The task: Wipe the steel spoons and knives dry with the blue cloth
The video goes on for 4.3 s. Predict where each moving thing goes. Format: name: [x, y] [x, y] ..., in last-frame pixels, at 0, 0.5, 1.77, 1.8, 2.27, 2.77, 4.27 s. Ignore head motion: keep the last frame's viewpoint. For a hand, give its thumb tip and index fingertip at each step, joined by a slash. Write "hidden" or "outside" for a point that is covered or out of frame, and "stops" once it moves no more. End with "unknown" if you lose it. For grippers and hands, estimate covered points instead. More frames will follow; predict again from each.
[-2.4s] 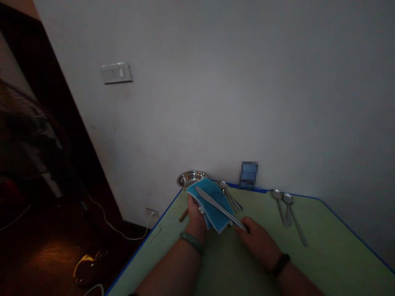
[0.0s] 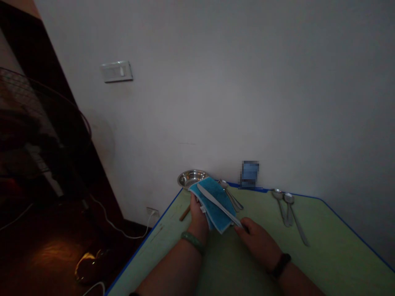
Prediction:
right hand: [236, 226]/[238, 232] [237, 225]/[238, 231] [243, 220]/[239, 216] [244, 220]/[239, 216] [245, 225]/[239, 218] [241, 226]/[237, 221] [239, 227]/[234, 218]

